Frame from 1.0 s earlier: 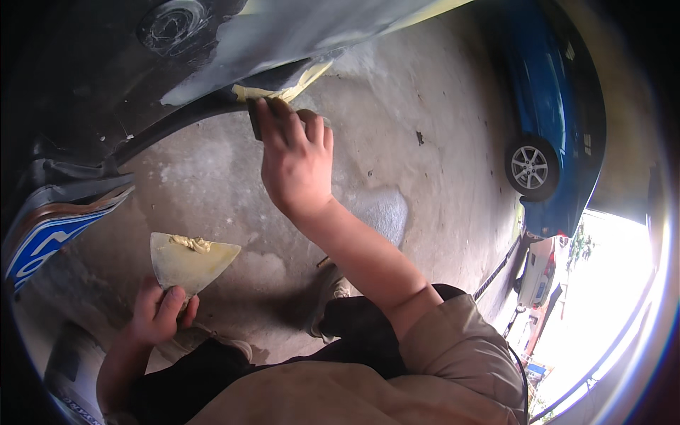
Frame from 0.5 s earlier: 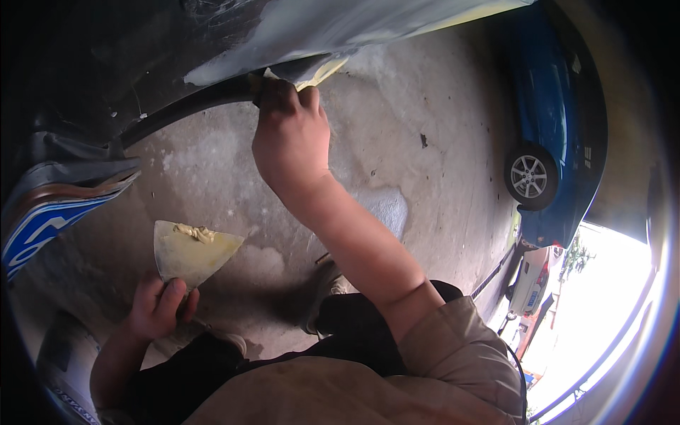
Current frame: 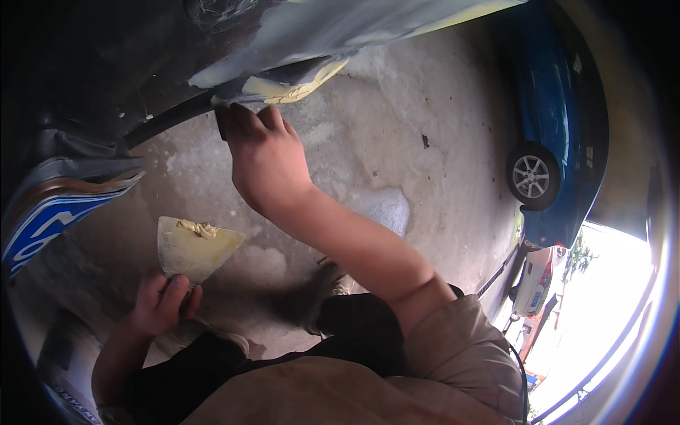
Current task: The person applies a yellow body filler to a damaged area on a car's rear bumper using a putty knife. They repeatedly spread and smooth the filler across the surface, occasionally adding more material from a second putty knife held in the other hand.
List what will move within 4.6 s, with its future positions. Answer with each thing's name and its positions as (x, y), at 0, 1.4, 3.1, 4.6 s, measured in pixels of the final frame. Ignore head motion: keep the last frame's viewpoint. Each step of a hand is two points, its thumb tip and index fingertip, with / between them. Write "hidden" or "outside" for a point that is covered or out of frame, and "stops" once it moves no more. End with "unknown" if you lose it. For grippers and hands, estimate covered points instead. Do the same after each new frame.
wide putty knife with yellow filler: (194, 252) (180, 266) (151, 264) (172, 267)
dark rectangular filler spreader: (225, 120) (342, 74) (285, 228) (352, 73)
left hand: (186, 280)/(189, 290) (183, 300)/(175, 290) (164, 305)/(154, 291) (167, 307)/(166, 298)
right hand: (245, 144)/(226, 111) (343, 96)/(339, 66) (313, 232)/(284, 228) (350, 94)/(331, 82)

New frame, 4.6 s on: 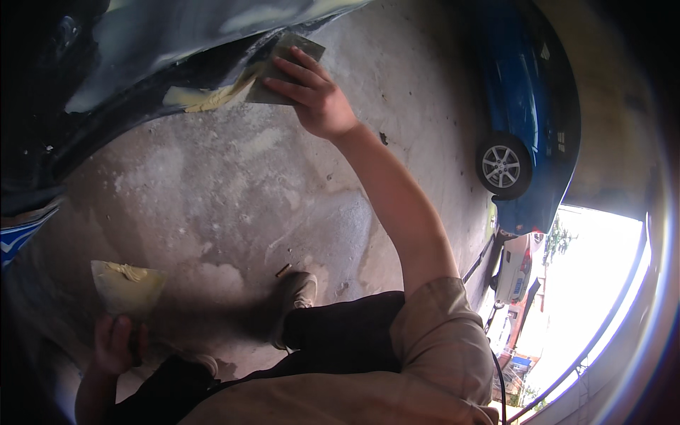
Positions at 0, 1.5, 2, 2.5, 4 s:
wide putty knife with yellow filler: (129, 290) (109, 275) (131, 285) (133, 286) (127, 285)
dark rectangular filler spreader: (285, 70) (190, 263) (227, 109) (226, 115) (212, 202)
left hand: (129, 330)/(126, 322) (123, 317)/(128, 314) (132, 315)/(135, 320) (139, 320)/(128, 311) (126, 314)/(140, 318)
right hand: (286, 93)/(261, 82) (222, 259)/(182, 247) (239, 133)/(212, 105) (237, 141)/(212, 112) (239, 219)/(203, 198)

